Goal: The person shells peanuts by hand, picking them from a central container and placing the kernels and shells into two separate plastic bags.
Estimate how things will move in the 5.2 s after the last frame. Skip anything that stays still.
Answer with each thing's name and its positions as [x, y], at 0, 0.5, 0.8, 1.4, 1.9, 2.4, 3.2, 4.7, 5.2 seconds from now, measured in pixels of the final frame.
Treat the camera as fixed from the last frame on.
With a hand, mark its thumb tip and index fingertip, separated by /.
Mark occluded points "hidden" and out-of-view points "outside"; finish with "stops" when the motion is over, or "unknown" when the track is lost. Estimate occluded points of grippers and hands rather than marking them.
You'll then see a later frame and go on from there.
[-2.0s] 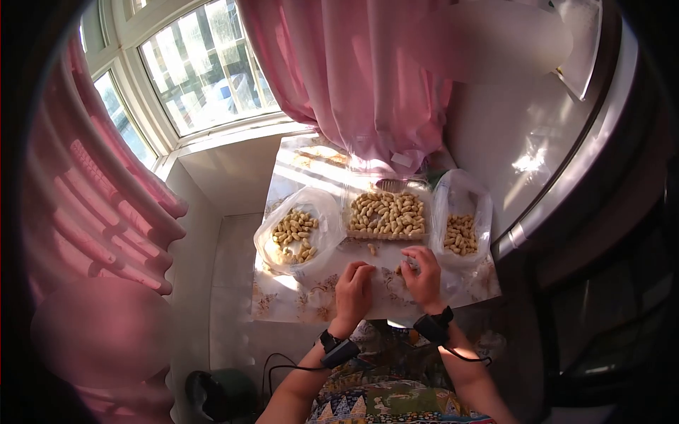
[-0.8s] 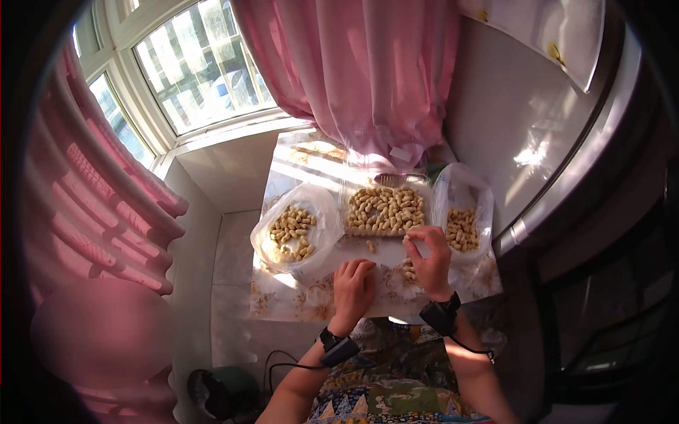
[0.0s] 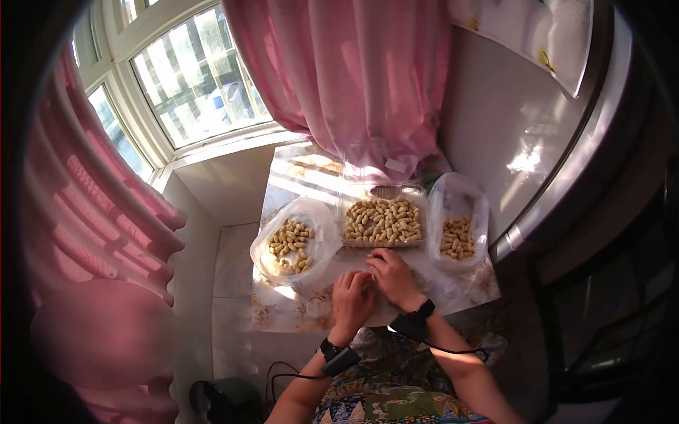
peanut in shell: [406, 253] [445, 248] hidden hidden hidden hidden hidden hidden hidden
left hand: [369, 288]/[369, 276] [368, 288]/[369, 277] [370, 287]/[369, 279] [374, 287]/[370, 277] [375, 287]/[371, 279] [374, 287]/[371, 279] [374, 288]/[371, 280] [361, 279]/[362, 276] [357, 277]/[359, 273]
right hand: [371, 268]/[368, 259] [448, 251]/[449, 246] [409, 280]/[411, 274] [410, 284]/[408, 269] [410, 282]/[411, 274] [405, 282]/[407, 275] [405, 273]/[408, 264] [410, 264]/[409, 258] [413, 274]/[412, 269]

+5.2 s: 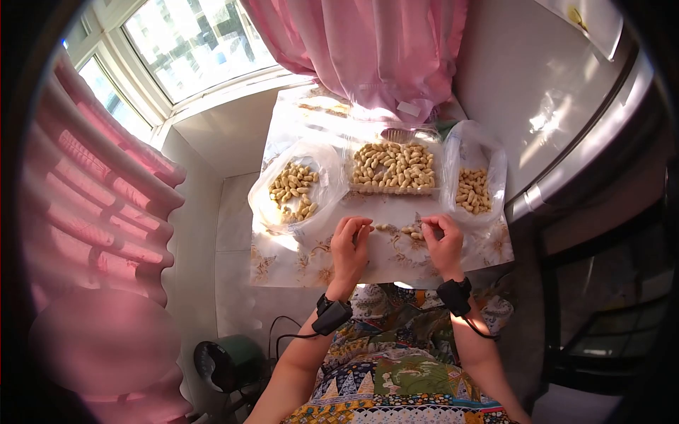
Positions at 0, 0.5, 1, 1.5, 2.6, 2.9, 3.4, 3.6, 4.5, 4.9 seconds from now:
peanut in shell: [381, 227] [381, 227] [380, 227] [395, 235] hidden hidden [382, 236] [382, 232] [379, 231] [394, 238]
left hand: [365, 226]/[368, 222] [368, 227]/[368, 221] [376, 233]/[376, 221] [387, 240]/[388, 232] [378, 234]/[379, 230] [379, 231]/[378, 227] [377, 232]/[379, 228] [377, 232]/[379, 227] [373, 230]/[373, 224] [382, 241]/[378, 228]
right hand: [425, 225]/[424, 220] [421, 228]/[423, 222] [412, 237]/[417, 225] [405, 242]/[408, 228] [457, 213]/[462, 207] [409, 239]/[414, 227] [410, 239]/[414, 232] [410, 238]/[415, 231] [412, 238]/[417, 231] [399, 250]/[403, 230]

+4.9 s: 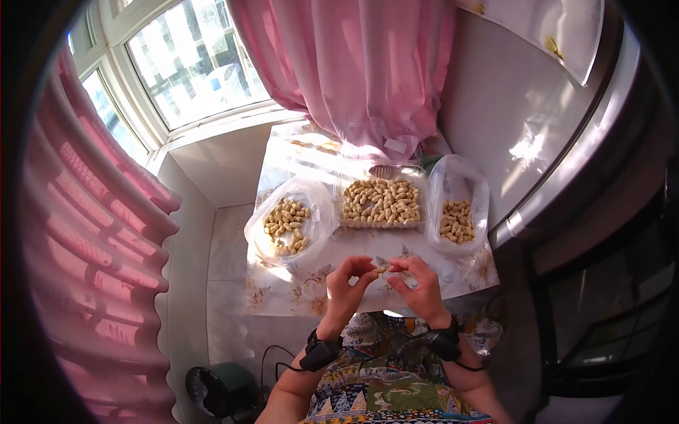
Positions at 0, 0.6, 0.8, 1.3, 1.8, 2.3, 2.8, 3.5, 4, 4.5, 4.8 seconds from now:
peanut in shell: [382, 269] [389, 283] [389, 283] [394, 286] [468, 243] [465, 229] hidden hidden hidden hidden hidden
left hand: [371, 272]/[367, 260] [379, 284]/[377, 272] [380, 285]/[378, 272] [385, 285]/[385, 277] [375, 279]/[370, 270] [371, 280]/[368, 272] [371, 280]/[368, 271] [371, 280]/[368, 272] [380, 288]/[376, 280] [435, 330]/[431, 312] [436, 340]/[428, 324]
right hand: [387, 280]/[390, 262] [394, 286]/[392, 278] [395, 286]/[393, 278] [399, 287]/[397, 285] [464, 246]/[464, 245] [465, 233]/[466, 228] [462, 227]/[459, 220] [415, 264]/[415, 255] [409, 262]/[409, 256] [411, 250]/[410, 247] [407, 255]/[406, 251]

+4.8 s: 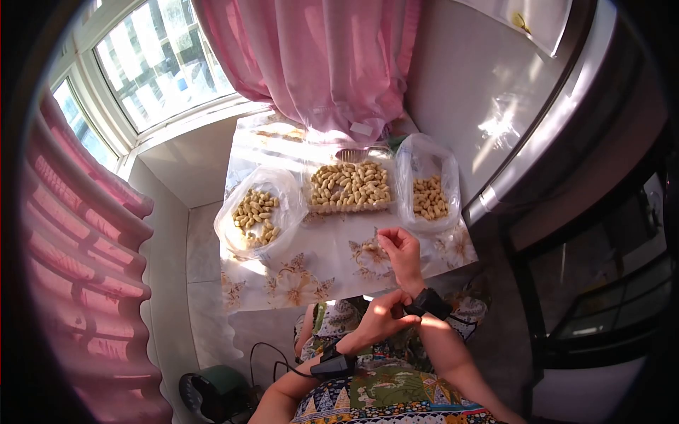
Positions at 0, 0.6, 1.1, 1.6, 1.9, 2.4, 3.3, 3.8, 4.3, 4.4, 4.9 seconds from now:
left hand: [418, 321]/[408, 306] [423, 318]/[418, 306] [424, 329]/[432, 308] [430, 316]/[435, 297] [430, 315]/[433, 301] [376, 258]/[377, 253] [365, 254]/[363, 244] [363, 249]/[360, 244] [361, 248]/[358, 245] [362, 250]/[360, 246] [367, 258]/[367, 250]
right hand: [379, 236]/[379, 233] [380, 242]/[379, 239] [375, 246]/[373, 240] [381, 249]/[380, 243] [384, 242]/[382, 237] [401, 235]/[400, 229] [389, 242]/[388, 239] [390, 243]/[388, 239] [386, 248]/[386, 238] [386, 249]/[386, 239] [376, 259]/[376, 247]

